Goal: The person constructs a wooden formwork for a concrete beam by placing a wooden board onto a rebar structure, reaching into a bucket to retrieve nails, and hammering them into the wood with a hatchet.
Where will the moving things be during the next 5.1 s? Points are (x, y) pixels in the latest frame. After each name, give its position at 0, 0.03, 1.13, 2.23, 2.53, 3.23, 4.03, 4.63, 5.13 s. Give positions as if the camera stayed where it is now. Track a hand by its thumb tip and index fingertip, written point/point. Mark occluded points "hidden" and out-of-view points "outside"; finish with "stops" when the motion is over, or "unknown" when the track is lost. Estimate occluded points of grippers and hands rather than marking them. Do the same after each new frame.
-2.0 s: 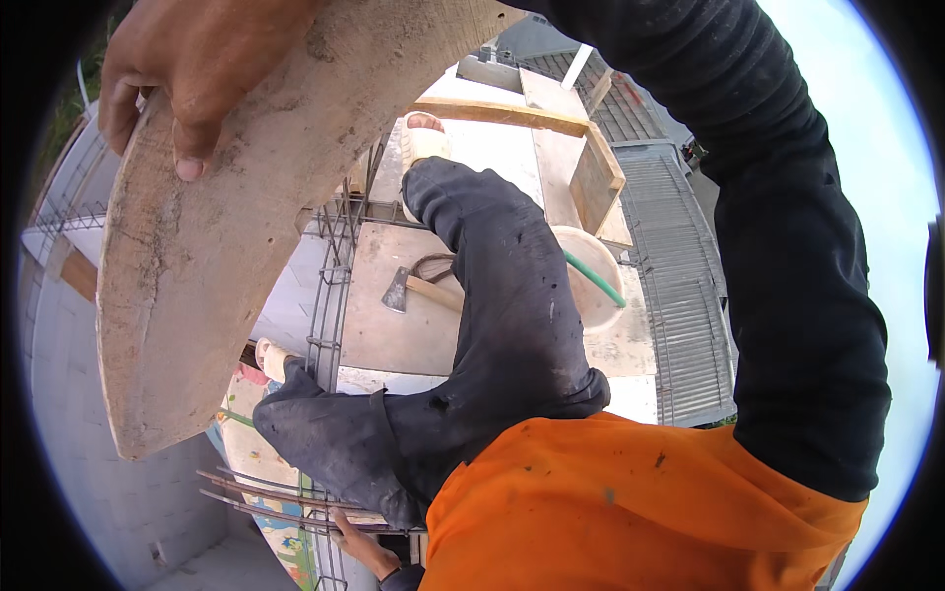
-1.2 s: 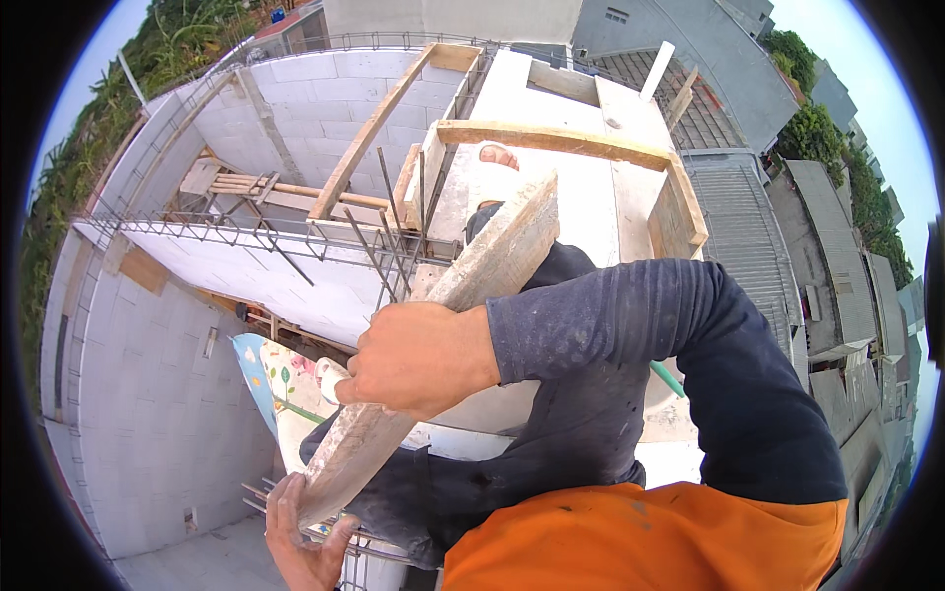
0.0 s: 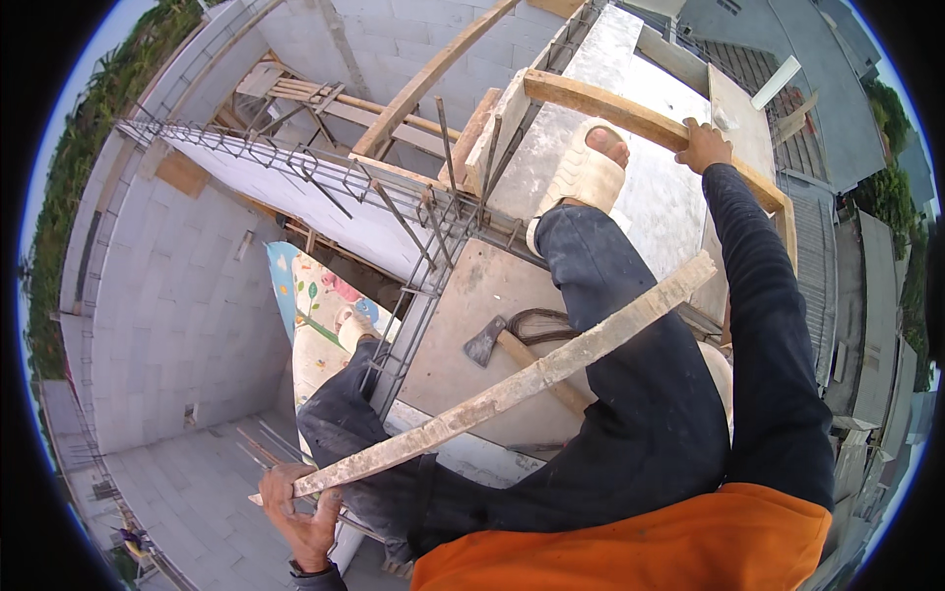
cement-stained wooden board: (509, 392) (509, 390) (445, 424) (490, 566) (493, 544) (473, 539) (436, 539) (548, 436) (539, 434)
U-shaped wooden formwork frame: (650, 124) (649, 123) hidden (491, 244) (486, 262) (474, 260) (405, 345) (435, 308) (443, 296)
left hand: (342, 491)/(312, 479) (342, 491)/(312, 480) (349, 482)/(316, 471) (414, 576)/(376, 560) (411, 558)/(375, 541) (403, 543)/(373, 528) (421, 537)/(383, 506) (355, 466)/(328, 423) (321, 421)/(344, 407)

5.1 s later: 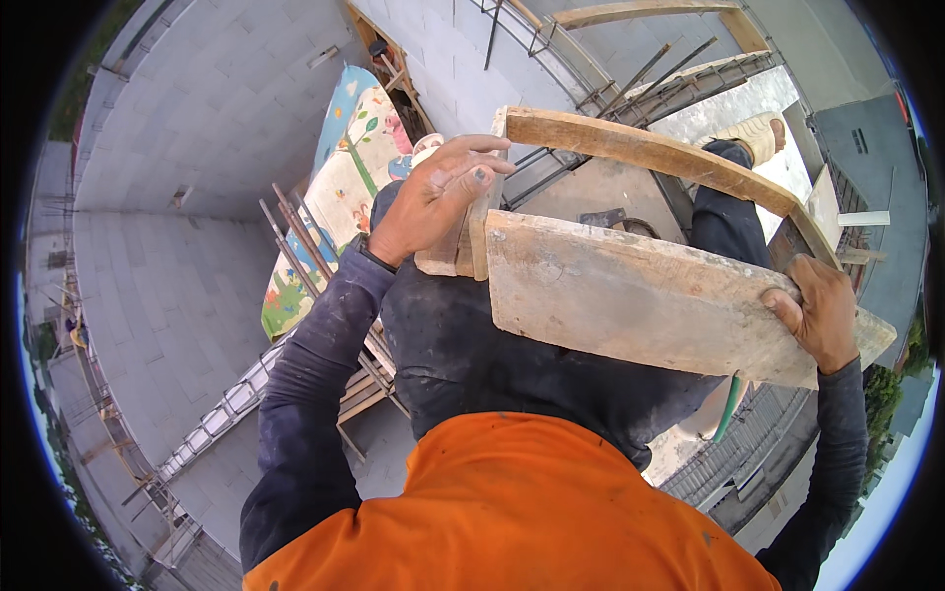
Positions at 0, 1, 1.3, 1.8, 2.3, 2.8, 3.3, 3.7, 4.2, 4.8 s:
cement-stained wooden board: (664, 306) (699, 269) (728, 275) (740, 258) (727, 290) (658, 309) (668, 293) (669, 284) (647, 267) (652, 243)
U-shaped wooden formwork frame: (657, 151) (696, 152) (707, 170) (678, 162) (704, 159) (649, 136) (619, 137) (623, 144) (618, 155) (639, 152)
left hand: (489, 176)/(503, 183) (453, 114)/(455, 176) (459, 116)/(448, 172) (462, 128)/(451, 188) (477, 155)/(476, 223) (494, 157)/(506, 235) (470, 254)/(501, 208) (479, 244)/(507, 201) (495, 235)/(524, 200) (495, 183)/(526, 157)
right hand: (763, 301)/(800, 286) (738, 238)/(762, 222) (746, 236)/(767, 223) (748, 216)/(772, 209) (750, 253)/(777, 241) (767, 259)/(802, 245) (778, 236)/(811, 226) (782, 230)/(812, 224) (791, 225)/(817, 220) (797, 189)/(823, 196)

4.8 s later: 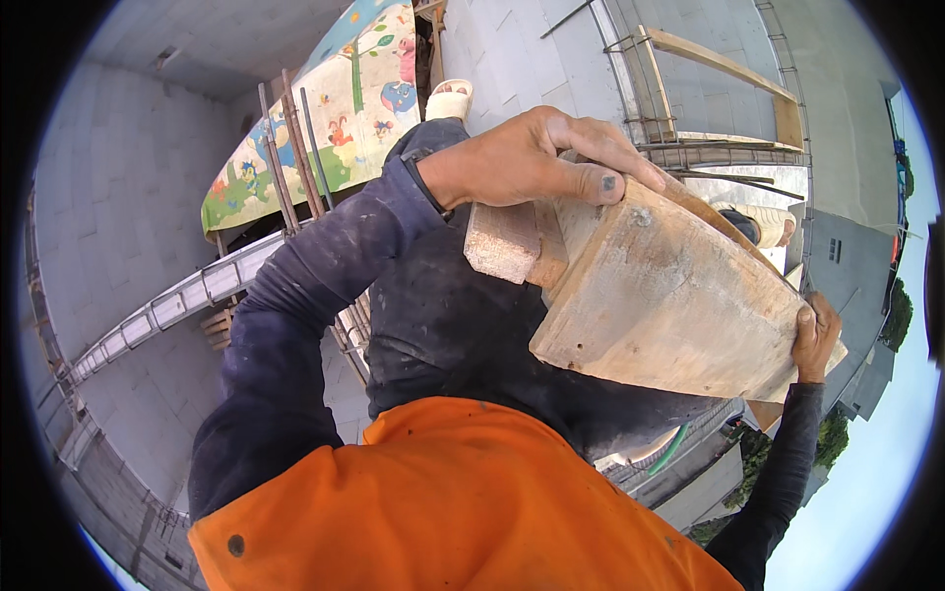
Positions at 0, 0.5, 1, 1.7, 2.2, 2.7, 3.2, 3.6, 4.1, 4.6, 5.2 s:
cement-stained wooden board: (687, 303) (704, 267) (721, 243) (726, 224) (712, 228) (732, 222) (796, 281) (849, 273) (838, 250) (750, 228) (740, 228)
U-shaped wooden formwork frame: (709, 219) (556, 182) (563, 158) (574, 139) (567, 143) (821, 373) (816, 353) (688, 205) (698, 214) (519, 145) (580, 173)
left hand: (620, 205)/(649, 189) (639, 130)/(661, 129) (645, 90)/(660, 99) (643, 74)/(661, 87) (633, 74)/(652, 85) (544, 33)/(562, 29) (620, 43)/(626, 51) (548, 11)/(559, 18) (554, 37)/(569, 37) (611, 77)/(623, 42) (653, 106)/(675, 88)
right hand: (803, 307)/(814, 317) (817, 265)/(823, 283) (821, 240)/(826, 263) (820, 226)/(823, 255) (819, 228)/(820, 254) (808, 207)/(808, 208) (795, 288)/(827, 242) (883, 311)/(898, 277) (835, 316)/(853, 302) (774, 335)/(800, 324) (734, 122)/(734, 142)

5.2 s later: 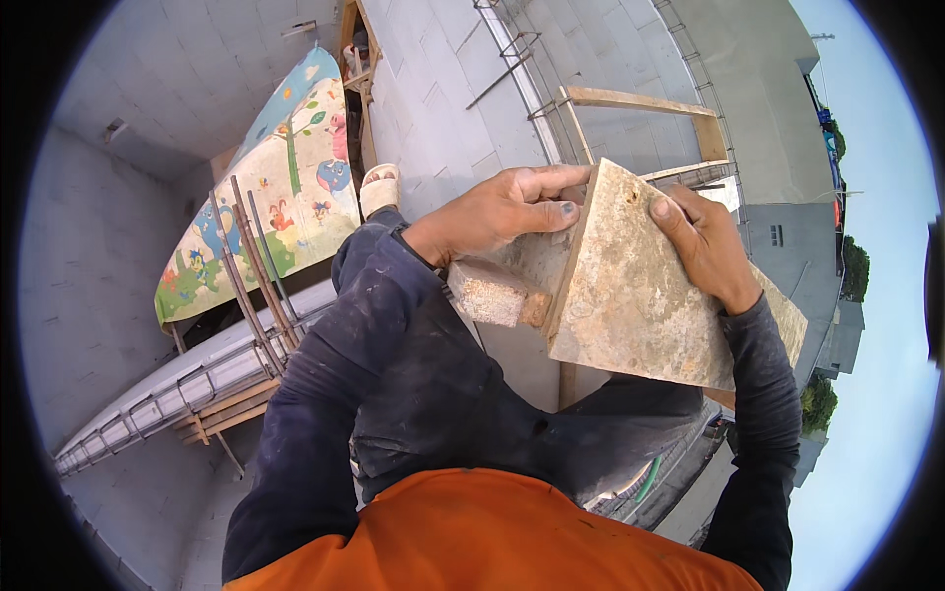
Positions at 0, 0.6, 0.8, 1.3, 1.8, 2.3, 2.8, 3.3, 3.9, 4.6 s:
cement-stained wooden board: (664, 295) (646, 283) (642, 275) (636, 271) (635, 269) (639, 275) (623, 274) (650, 281) (673, 275) (655, 238)
U-shaped wooden formwork frame: (517, 281) (514, 261) (515, 265) (517, 258) (520, 257) (517, 252) (508, 239) (525, 256) (510, 232) (611, 281)
left hand: (576, 213)/(595, 180) (572, 194)/(597, 193) (568, 195)/(592, 192) (569, 187)/(590, 186) (571, 184)/(591, 178) (571, 212)/(589, 205) (565, 174)/(588, 190) (593, 188)/(605, 191) (596, 166)/(583, 142) (562, 122)/(553, 106)
right hand: (650, 207)/(653, 213) (640, 221)/(665, 236) (638, 209)/(661, 230) (635, 213)/(664, 233) (633, 208)/(664, 231) (627, 261)/(656, 247) (635, 236)/(653, 233) (642, 201)/(644, 208) (626, 176)/(634, 176) (838, 446)/(838, 388)

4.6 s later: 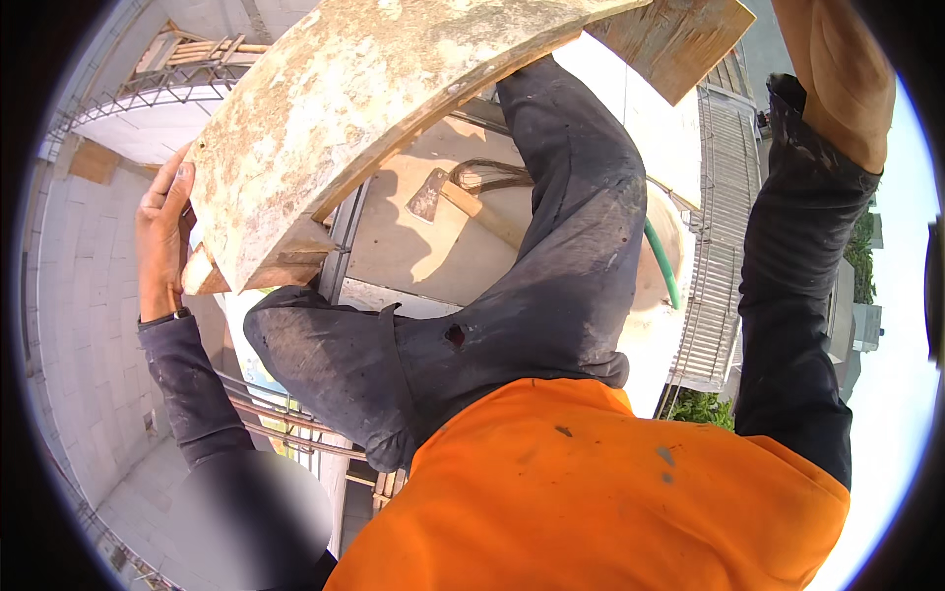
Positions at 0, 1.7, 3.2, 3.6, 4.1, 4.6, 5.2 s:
cement-stained wooden board: (391, 66) outside outside (232, 20) (400, 70) (426, 37) (330, 19)
U-shaped wooden formwork frame: (406, 140) (413, 86) (395, 89) (393, 96) (649, 42) (675, 33) (428, 86)
left hand: (185, 169)/(196, 149) (151, 185)/(160, 171) (144, 199)/(144, 185) (144, 197)/(145, 186) (176, 185)/(187, 167) (190, 165)/(201, 148) (154, 189)/(170, 172)

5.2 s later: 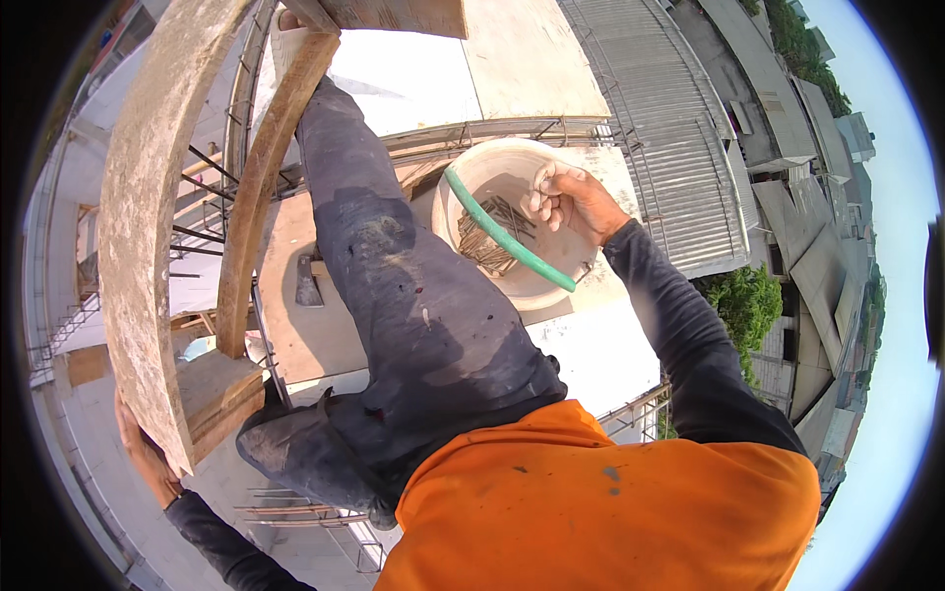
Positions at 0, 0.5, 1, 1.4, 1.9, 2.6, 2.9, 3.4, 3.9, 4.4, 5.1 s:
cement-stained wooden board: (148, 192) (197, 204) (150, 284) (144, 354) (134, 356) (143, 360) (143, 360) (144, 363) (133, 377) (176, 289) (173, 250)
U-shaped wooden formwork frame: (258, 177) (251, 210) (203, 423) (198, 413) (193, 404) (196, 397) (195, 397) (196, 396) (184, 415) (201, 411) (214, 286)
wooden-handled hatchet: (316, 278) (316, 278) (316, 278) (316, 278) (316, 278) (316, 278) (316, 278) (316, 278) (316, 278) (316, 278) (351, 251)
metal nail: (542, 180) (554, 160) (84, 383) (115, 384) (119, 383) (123, 381) (122, 383) (121, 380) (123, 386) (122, 393) hidden
left hand: (121, 408)/(124, 382) (127, 402)/(128, 378) (136, 386)/(135, 357) (135, 384)/(130, 354) (132, 381)/(126, 349) (140, 378)/(131, 349) (141, 376)/(133, 352) (150, 376)/(134, 351) (134, 393)/(125, 368) (131, 371)/(134, 363) (128, 376)/(131, 371)
right hand: (547, 181)/(542, 184) (551, 166)/(545, 147) (64, 397)/(74, 356) (103, 384)/(105, 373) (109, 386)/(113, 371) (112, 384)/(115, 371) (112, 385)/(114, 373) (113, 384)/(114, 371) (116, 389)/(117, 374) (109, 378)/(100, 361) (377, 272)/(369, 226)

